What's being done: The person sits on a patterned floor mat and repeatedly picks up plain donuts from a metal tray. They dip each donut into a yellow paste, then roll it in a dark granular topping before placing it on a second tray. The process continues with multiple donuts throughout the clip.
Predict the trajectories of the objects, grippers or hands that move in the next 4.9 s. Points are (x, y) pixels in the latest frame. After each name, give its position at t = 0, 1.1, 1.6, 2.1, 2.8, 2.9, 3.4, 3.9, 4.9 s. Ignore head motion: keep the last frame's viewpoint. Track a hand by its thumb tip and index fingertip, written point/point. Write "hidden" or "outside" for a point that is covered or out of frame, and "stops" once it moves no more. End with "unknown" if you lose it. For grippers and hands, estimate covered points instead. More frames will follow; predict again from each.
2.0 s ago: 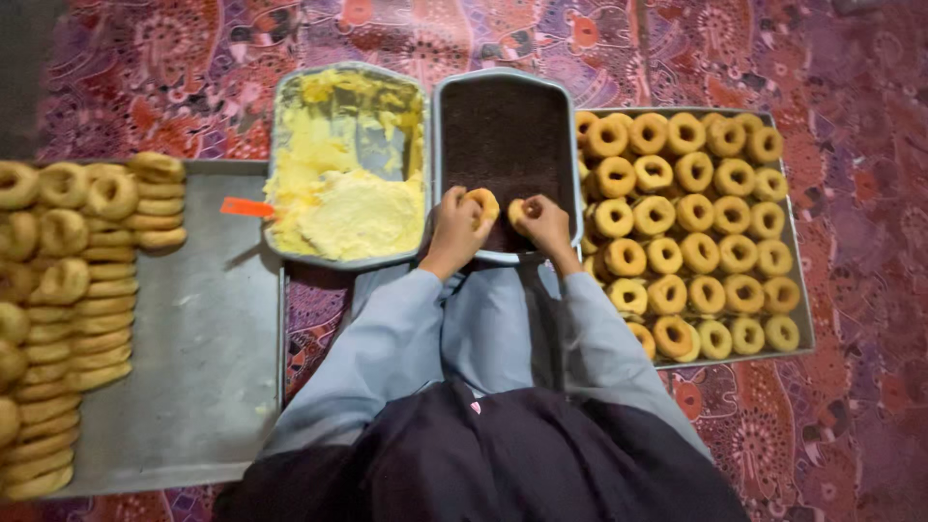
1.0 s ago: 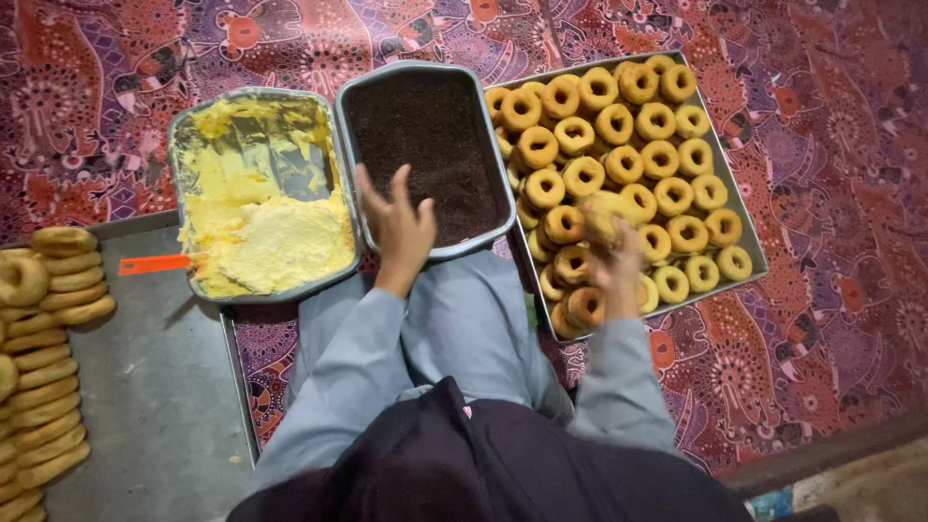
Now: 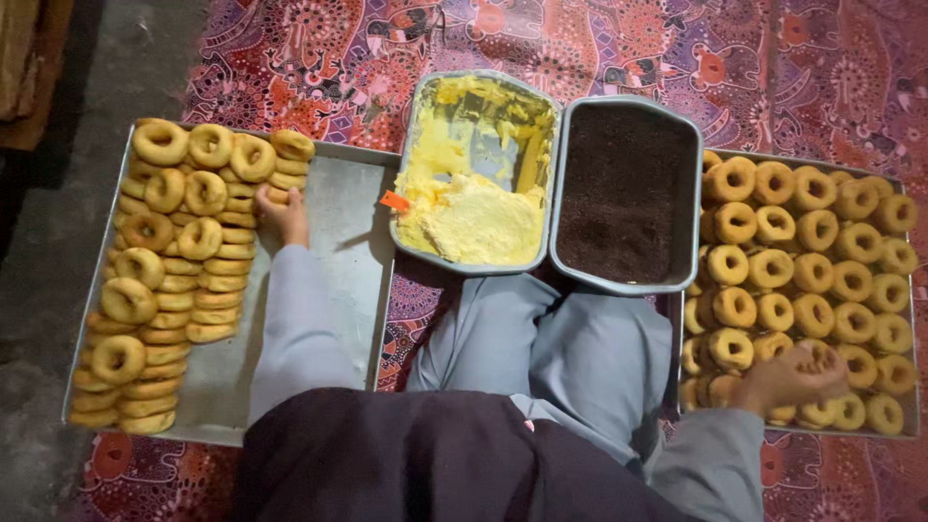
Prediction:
golden donut 3: (278, 194) (445, 326) (425, 261) (410, 293) (426, 287) (441, 262) (615, 242) (670, 247) (897, 426)
golden donut 4: (286, 180) (420, 315) (410, 289) (403, 294) (401, 289) (405, 283) (529, 255) (582, 219) (868, 435)
left hand: (295, 190)/(258, 187) (424, 306)/(404, 283) (375, 290)/(404, 269) (377, 283)/(400, 263) (375, 283)/(397, 259) (371, 284)/(394, 263) (508, 246)/(514, 237) (569, 224)/(567, 222) (495, 245)/(462, 227)
right hand: (800, 350)/(823, 350) (461, 300)/(446, 291) (435, 270)/(430, 255) (428, 295)/(417, 281) (432, 294)/(421, 281) (435, 269)/(428, 253) (593, 243)/(601, 237) (651, 248)/(647, 231) (901, 427)/(893, 410)

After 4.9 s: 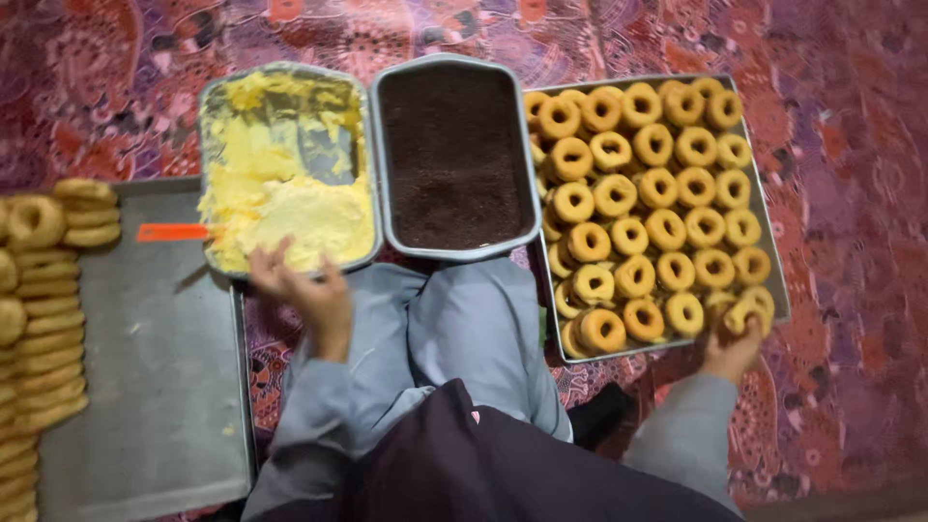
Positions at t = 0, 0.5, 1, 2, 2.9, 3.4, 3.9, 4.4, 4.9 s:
golden donut 3: (751, 310) (717, 310) stops
golden donut 5: (33, 222) (33, 222) (47, 231) (267, 349) (248, 272) (233, 286) (219, 327) (240, 320) (464, 206)
golden donut 6: hidden hidden hidden (289, 349) (272, 309) (268, 307) (261, 324) (261, 295) (413, 213)
left hand: (321, 248)/(272, 240) (122, 279)/(81, 294) (43, 223)/(67, 230) (253, 332)/(285, 305) (236, 320)/(255, 302) (241, 321)/(258, 295) (227, 327)/(254, 297) (246, 313)/(262, 289) (404, 209)/(413, 213)
right hand: (766, 308)/(760, 294) (700, 291)/(707, 289) (663, 261)/(669, 258) (300, 350)/(304, 339) (273, 281)/(260, 264) (265, 290)/(259, 274) (261, 331)/(243, 316) (280, 331)/(262, 315) (462, 218)/(465, 206)

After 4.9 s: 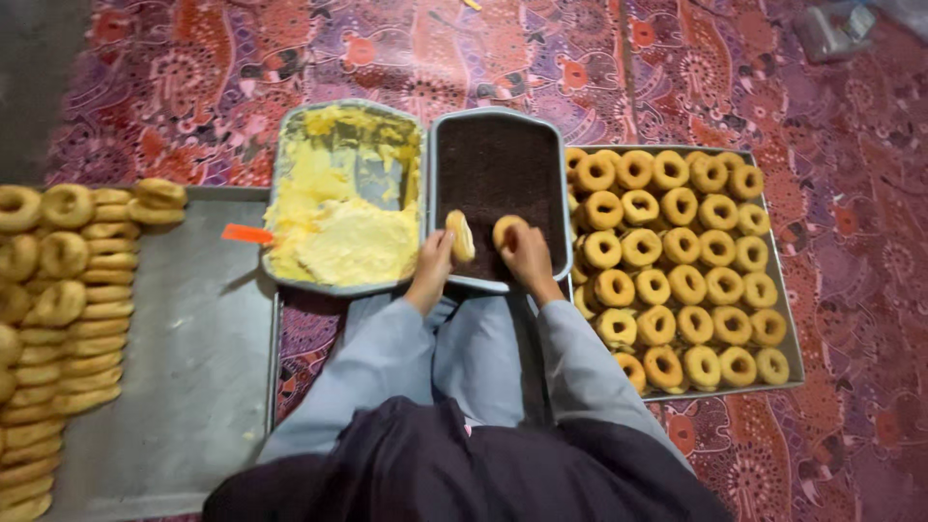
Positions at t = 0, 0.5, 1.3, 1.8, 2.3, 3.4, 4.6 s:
metal tray full of stacked donuts: (677, 270) (677, 270) (677, 270) (677, 270) (695, 262) (815, 138) outside
half-filled metal tray of plain donuts: (123, 348) (123, 348) (123, 348) (123, 348) (123, 348) (123, 348) (110, 421)
golden donut 5: (509, 233) (523, 228) (715, 301) (784, 348) (794, 349) (794, 349) hidden
golden donut 6: (460, 236) (465, 198) (704, 314) hidden hidden hidden hidden
left hand: (453, 232)/(459, 237) (454, 197)/(463, 199) (466, 238)/(453, 216) (428, 330)/(412, 299) (435, 329)/(420, 299) (393, 324)/(379, 313) (168, 498)/(187, 482)
right hand: (505, 245)/(509, 234) (538, 229)/(532, 213) (733, 306)/(732, 299) (798, 345)/(789, 341) (598, 382)/(590, 377) (666, 212)/(673, 201) (468, 273)/(466, 264)

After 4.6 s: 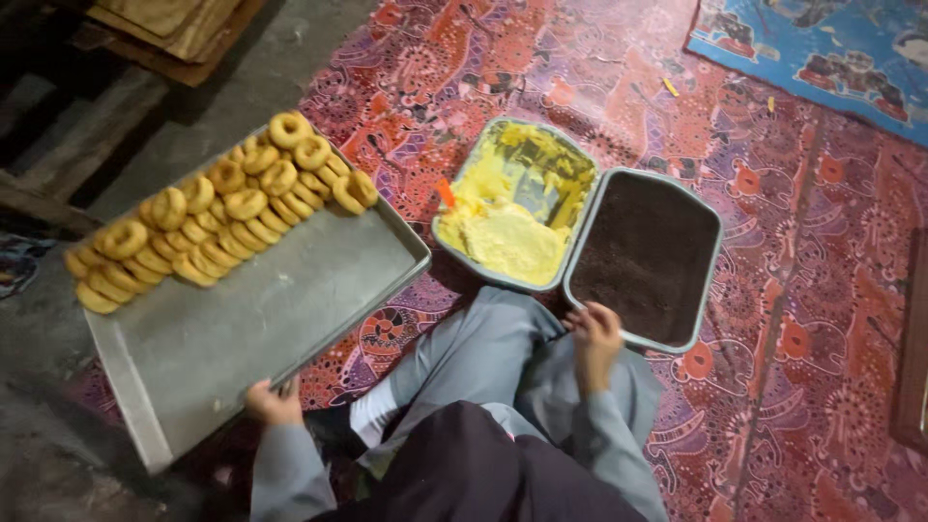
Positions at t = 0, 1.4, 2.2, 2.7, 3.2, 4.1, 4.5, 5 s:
half-filled metal tray of plain donuts: (239, 290) (318, 249) outside outside outside outside outside outside
golden donut 8: hidden hidden hidden hidden outside outside outside (677, 516)
left hand: (256, 370)/(270, 368) (288, 382)/(278, 362) (695, 446)/(687, 430) outside/(726, 492) outside/(715, 474) (724, 451)/(740, 432) (685, 440)/(690, 428) outside/(705, 508)
right hand: (589, 319)/(589, 311) (549, 336)/(544, 294) outside outside outside outside outside outside

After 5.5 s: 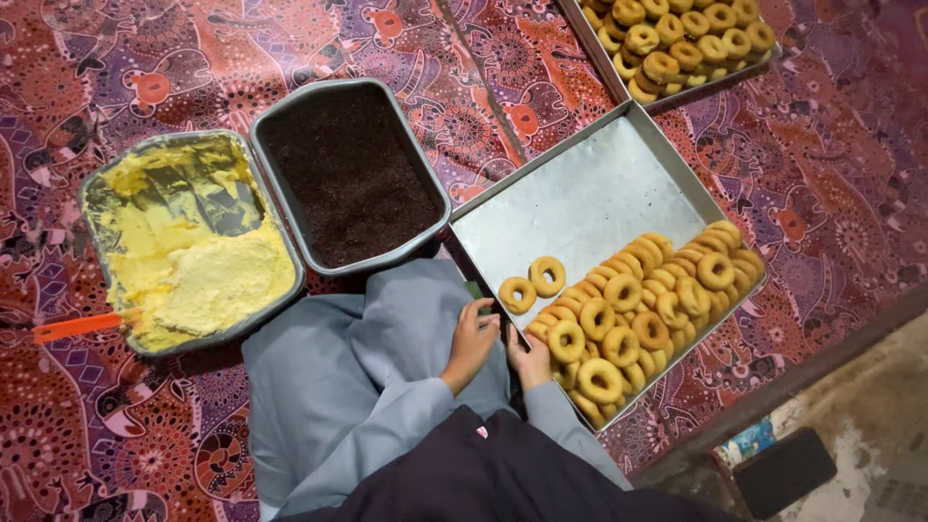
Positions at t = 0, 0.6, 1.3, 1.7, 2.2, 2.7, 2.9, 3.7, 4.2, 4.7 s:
half-filled metal tray of plain donuts: (609, 261) (591, 245) stops
golden donut 7: (547, 276) (503, 298) (458, 320) (148, 423) outside outside outside (13, 387) (14, 400) (64, 385)
golden donut 8: (516, 294) (516, 294) (397, 313) (319, 326) (246, 372) (239, 365) (240, 364) (239, 354) (236, 358) (247, 355)
left hand: (497, 321)/(492, 301) (280, 406)/(276, 395) (301, 386)/(304, 375) (274, 338)/(278, 317) (167, 397)/(194, 363) (168, 388)/(195, 367) (168, 387)/(187, 358) (174, 380)/(193, 350) (172, 379)/(193, 350) (184, 366)/(201, 336)
right hand: (514, 324)/(509, 328) (513, 262)/(520, 246) (496, 278)/(510, 256) (294, 361)/(287, 322) (189, 326)/(171, 317) (203, 341)/(183, 333) (194, 356)/(174, 350) (195, 350)/(177, 343) (206, 368)/(181, 358) (227, 349)/(209, 337)

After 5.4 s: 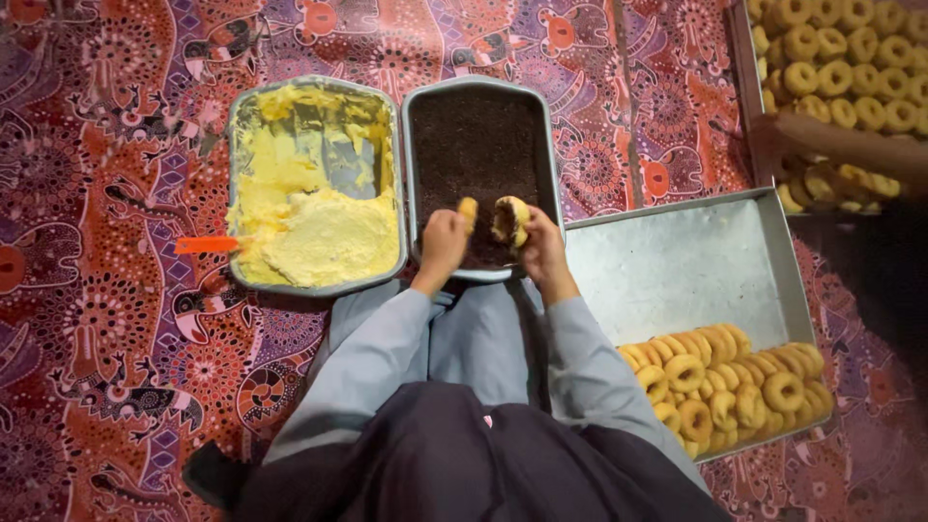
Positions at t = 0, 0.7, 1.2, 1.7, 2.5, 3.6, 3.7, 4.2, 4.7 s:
golden donut 7: (510, 222) (586, 236) (579, 230) stops
golden donut 8: (465, 215) (580, 249) hidden hidden hidden hidden hidden hidden hidden
golden donut 9: hidden hidden hidden (647, 352) (506, 366) (319, 270) (291, 308) (305, 278) (445, 234)
golden donut 10: hidden hidden hidden hidden (506, 308) (312, 309) (304, 320) (310, 310) (384, 274)
left hand: (460, 220)/(461, 220) (456, 222)/(440, 206) (436, 236)/(431, 225) (436, 250)/(435, 238) (488, 305)/(498, 287) (277, 317)/(298, 300) (275, 313)/(298, 296) (280, 316)/(297, 295) (363, 273)/(375, 259)
right hand: (525, 219)/(515, 204) (585, 234)/(591, 231) (611, 256)/(623, 253) (650, 341)/(669, 325) (528, 360)/(524, 333) (319, 294)/(311, 282) (310, 315)/(301, 299) (317, 306)/(311, 294) (436, 239)/(445, 236)

